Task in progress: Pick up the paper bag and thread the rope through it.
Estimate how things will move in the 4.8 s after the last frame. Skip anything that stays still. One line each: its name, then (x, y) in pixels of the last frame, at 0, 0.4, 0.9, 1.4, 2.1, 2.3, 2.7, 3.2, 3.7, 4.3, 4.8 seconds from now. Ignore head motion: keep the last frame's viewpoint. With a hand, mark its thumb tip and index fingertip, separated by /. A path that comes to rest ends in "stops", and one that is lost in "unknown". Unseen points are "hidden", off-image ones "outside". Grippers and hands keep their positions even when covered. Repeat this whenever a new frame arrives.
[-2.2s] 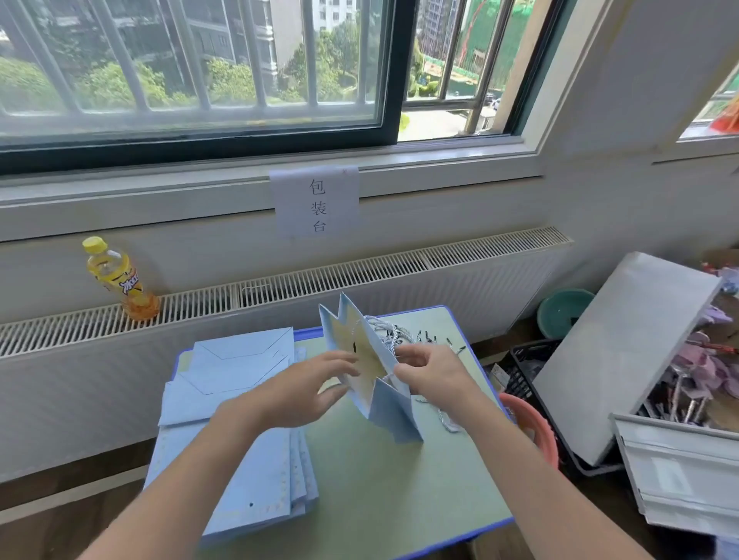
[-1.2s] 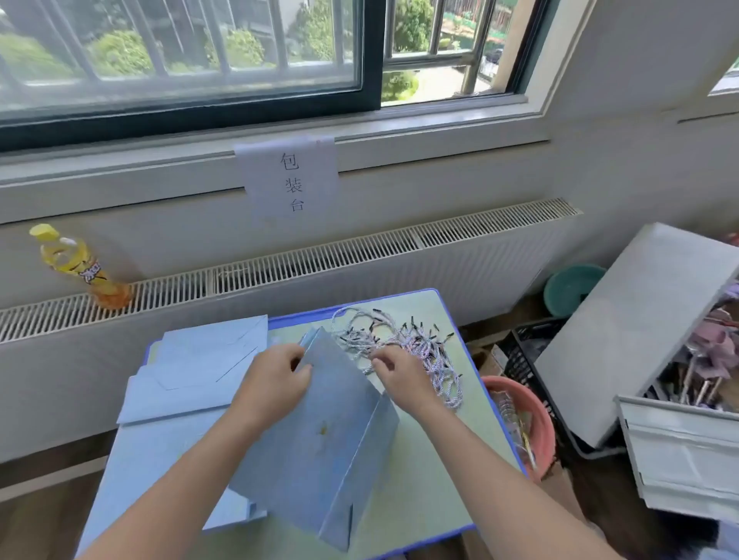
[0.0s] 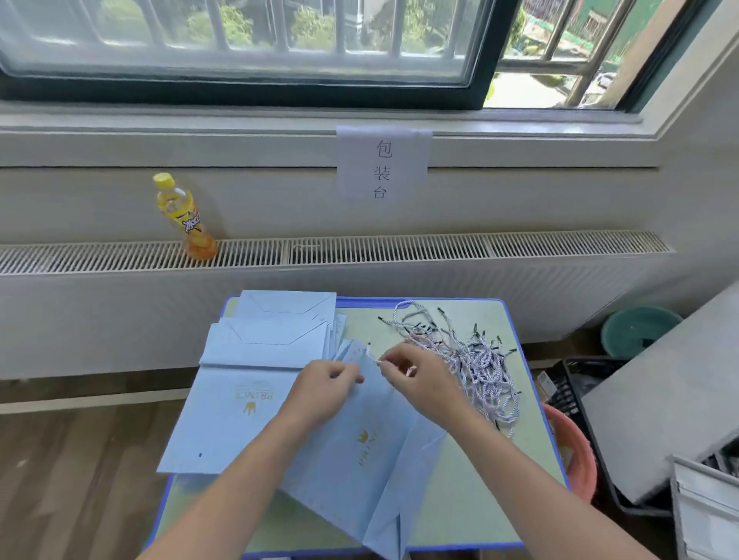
light blue paper bag: (363, 445) (361, 452) (362, 449) (367, 449) (375, 422) (375, 419) (389, 414) (390, 410) (386, 414) (380, 408) (372, 413)
white rope with black tips: (387, 366) (367, 383) (379, 378) (377, 375) (385, 366) hidden hidden hidden (381, 353) (390, 339) (378, 351)
left hand: (356, 364)/(366, 382) (364, 376)/(364, 393) (356, 377)/(368, 354) (355, 380)/(371, 366) (377, 357)/(398, 342) (380, 354)/(399, 332) (404, 334)/(402, 337) (392, 358)/(389, 363) (348, 383)/(352, 389) (355, 366)/(368, 376) (357, 364)/(359, 379)
right hand: (382, 368)/(380, 372) (375, 381)/(368, 387) (373, 356)/(370, 357) (374, 371)/(369, 375) (386, 340)/(379, 360) (385, 350)/(380, 340) (420, 360)/(404, 350) (416, 353)/(414, 347) (394, 367)/(391, 374) (387, 349)/(387, 350) (373, 368)/(372, 367)

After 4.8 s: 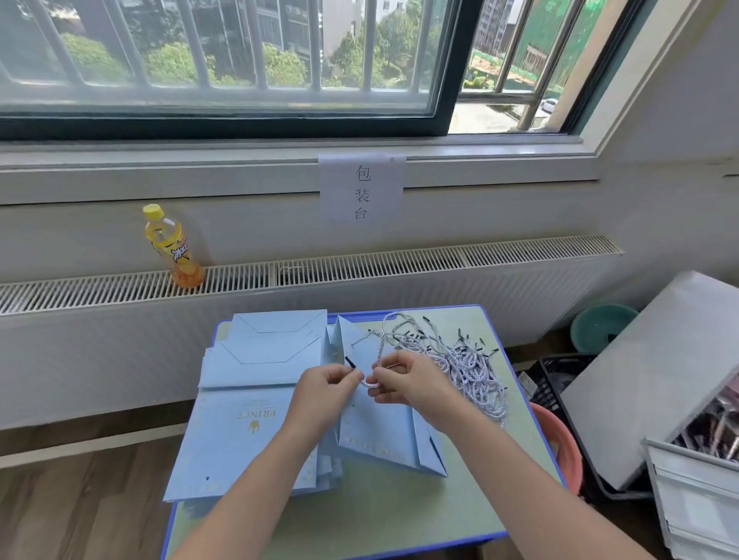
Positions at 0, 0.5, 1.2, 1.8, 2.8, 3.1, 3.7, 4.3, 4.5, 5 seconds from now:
light blue paper bag: (379, 413) (378, 409) (379, 394) (378, 389) (400, 394) (402, 404) (392, 409) (373, 389) (370, 387) (387, 376)
white rope with black tips: (379, 356) (376, 358) (380, 362) (388, 349) (399, 392) (411, 345) (417, 392) (384, 357) (384, 366) (406, 333)
left hand: (360, 369)/(363, 384) (365, 373)/(370, 380) (352, 386)/(362, 380) (365, 389)/(373, 361) (366, 379)/(385, 382) (404, 352)/(399, 372) (387, 355)/(376, 377) (362, 342)/(352, 355) (355, 336)/(346, 352) (365, 356)/(387, 365)
right hand: (375, 372)/(374, 371) (371, 360)/(382, 368) (371, 409)/(365, 409) (375, 391)/(371, 392) (417, 376)/(417, 385) (398, 375)/(407, 381) (420, 348)/(414, 348) (371, 399)/(376, 395) (394, 395)/(398, 396) (398, 344)/(401, 342)

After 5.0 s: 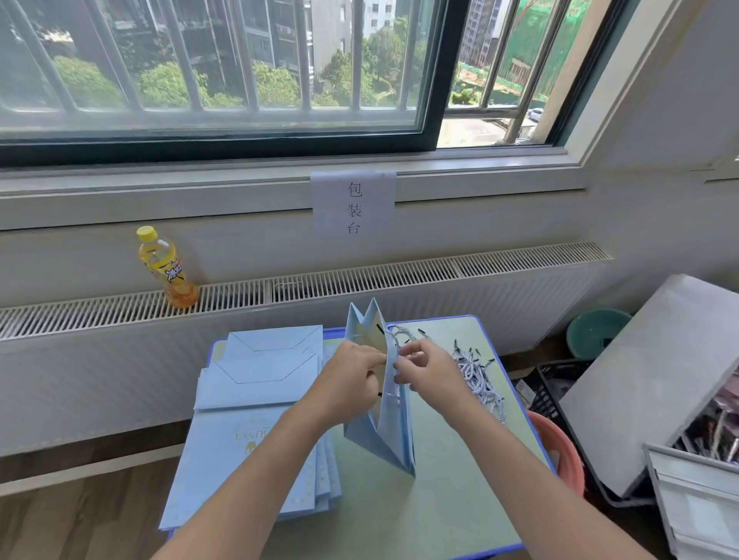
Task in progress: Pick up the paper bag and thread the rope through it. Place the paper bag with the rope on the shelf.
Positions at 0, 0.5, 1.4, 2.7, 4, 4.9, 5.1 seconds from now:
light blue paper bag: (383, 393) (411, 385) (419, 390) (416, 394) (440, 389) (397, 445) (398, 448)
white rope with black tips: (401, 349) (437, 397) hidden hidden (448, 385) (396, 432) (398, 432)
left hand: (361, 373)/(383, 381) (363, 336)/(366, 315) (354, 362)/(380, 367) (408, 396)/(411, 388) (389, 402)/(391, 409) (413, 510)/(396, 471) (406, 469)/(394, 434)
right hand: (393, 360)/(396, 357) (426, 355)/(420, 344) (434, 355)/(397, 332) (415, 353)/(406, 344) (498, 328)/(495, 338) (425, 476)/(416, 443) (424, 476)/(416, 443)

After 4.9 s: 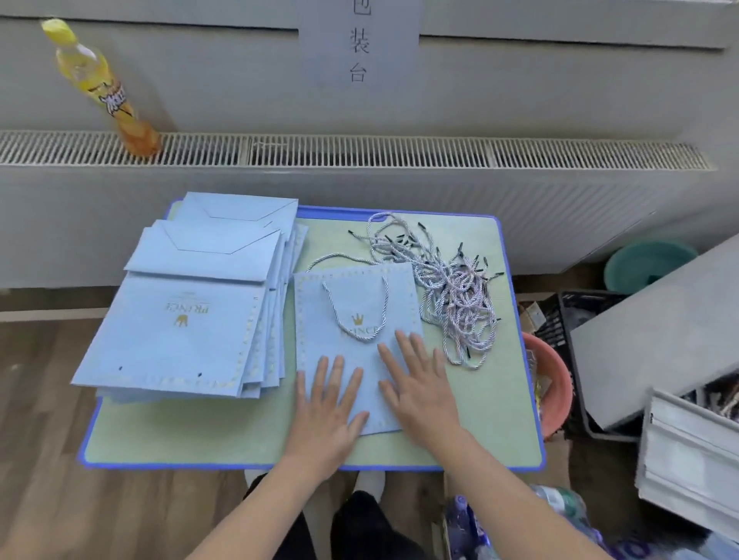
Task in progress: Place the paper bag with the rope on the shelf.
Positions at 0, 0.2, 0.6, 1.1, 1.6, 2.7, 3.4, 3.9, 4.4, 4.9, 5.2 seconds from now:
light blue paper bag: (359, 346) (360, 349) (364, 351) (379, 360) (305, 336) hidden hidden hidden hidden hidden hidden
white rope with black tips: (361, 333) (364, 333) (369, 332) (381, 339) (292, 320) hidden hidden hidden hidden hidden hidden
left hand: (361, 412)/(353, 371) (361, 373)/(357, 335) (372, 355)/(367, 322) (380, 367)/(372, 320) (214, 317)/(231, 327) unknown
right hand: (383, 383)/(383, 348) (382, 382)/(382, 348) (414, 352)/(415, 328) (441, 327)/(434, 338) (460, 298)/(438, 313) outside unknown

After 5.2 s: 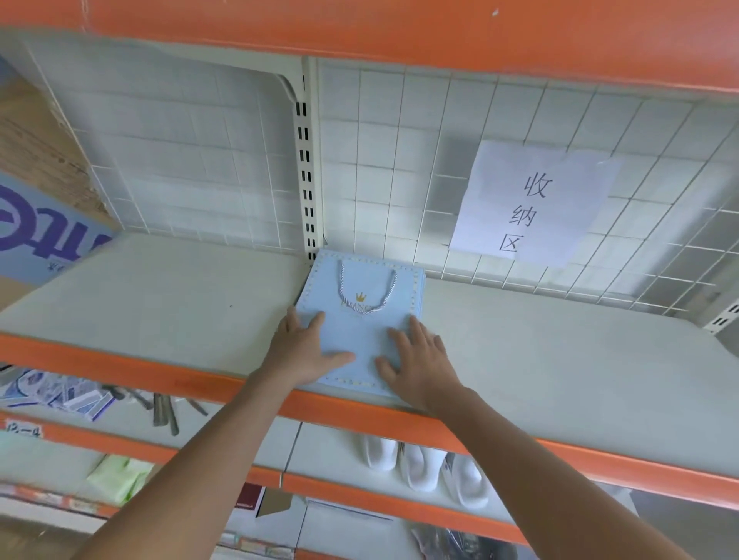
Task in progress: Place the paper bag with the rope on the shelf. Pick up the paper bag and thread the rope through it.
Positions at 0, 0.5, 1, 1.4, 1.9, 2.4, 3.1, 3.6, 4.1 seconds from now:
left hand: (354, 354)/(319, 309) (515, 376)/(506, 315) unknown
right hand: (377, 356)/(391, 332) (528, 388)/(541, 340) unknown

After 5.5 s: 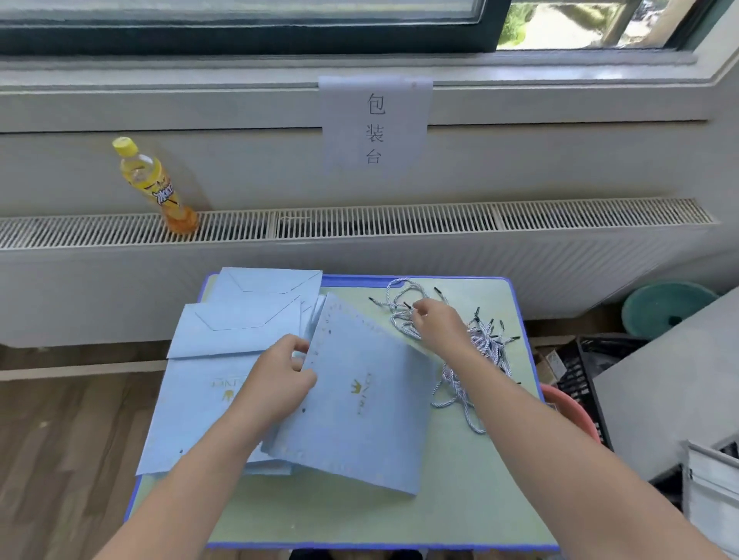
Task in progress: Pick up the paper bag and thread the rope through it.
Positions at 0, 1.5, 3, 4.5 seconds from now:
white rope with black tips: (406, 309) (345, 326) (359, 327) (345, 319)
left hand: (305, 373)/(320, 358) (308, 357)/(346, 324) (314, 340)/(322, 336) (310, 339)/(326, 357)
right hand: (417, 311)/(414, 308) (348, 325)/(347, 334) (373, 319)/(376, 316) (344, 341)/(350, 332)

